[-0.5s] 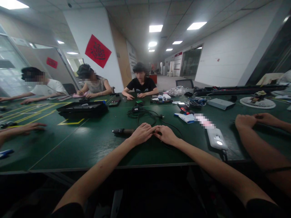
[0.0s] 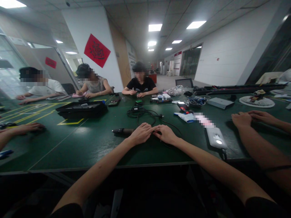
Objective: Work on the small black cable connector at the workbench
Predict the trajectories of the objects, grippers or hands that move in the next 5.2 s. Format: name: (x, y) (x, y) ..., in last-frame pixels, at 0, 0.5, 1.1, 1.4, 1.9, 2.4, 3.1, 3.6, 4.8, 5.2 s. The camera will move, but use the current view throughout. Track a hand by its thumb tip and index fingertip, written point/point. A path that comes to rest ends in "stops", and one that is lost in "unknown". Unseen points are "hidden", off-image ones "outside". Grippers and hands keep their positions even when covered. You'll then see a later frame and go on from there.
black electric screwdriver: (130, 132) (130, 132) (130, 132) (130, 132) (130, 132) (130, 132) (130, 132) (130, 132) (129, 132) (90, 137)
black power cable with connector: (159, 131) (159, 131) (159, 131) (159, 131) (158, 131) (158, 131) (159, 131) (159, 131) (158, 131) (142, 126)
left hand: (151, 134)/(158, 126) (151, 133)/(158, 126) (151, 133)/(158, 125) (151, 133)/(158, 125) (151, 134)/(157, 125) (151, 134)/(158, 125) (151, 134)/(158, 126) (151, 134)/(158, 125) (150, 133)/(151, 132) (117, 125)/(116, 124)

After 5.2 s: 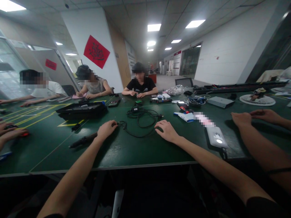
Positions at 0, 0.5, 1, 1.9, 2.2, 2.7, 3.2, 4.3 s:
black electric screwdriver: (90, 139) (68, 144) (103, 133) (131, 134) stops
black power cable with connector: (142, 126) (137, 123) (143, 127) (159, 132) stops
left hand: (117, 125)/(116, 125) (101, 127)/(96, 129) (131, 129)/(127, 131) (155, 138)/(157, 134) (152, 136)/(153, 131) stops
right hand: (157, 130)/(155, 128) (157, 131)/(155, 129) (156, 129)/(153, 128) (158, 132)/(162, 134) (160, 139)/(160, 137) (157, 135)/(156, 134) (158, 139)/(159, 139) (157, 136)/(159, 137)

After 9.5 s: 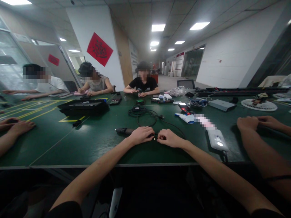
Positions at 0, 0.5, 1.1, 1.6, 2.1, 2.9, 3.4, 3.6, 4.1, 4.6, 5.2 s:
left hand: (153, 137)/(154, 134) (154, 137)/(154, 134) (154, 136)/(154, 133) (155, 136)/(155, 133) (155, 136)/(158, 134) (155, 134)/(159, 130) (154, 134)/(161, 127) stops
right hand: (158, 141)/(160, 141) (158, 137)/(160, 138) (157, 136)/(159, 137) (157, 136)/(159, 137) (157, 136)/(159, 136) (157, 134)/(159, 134) stops

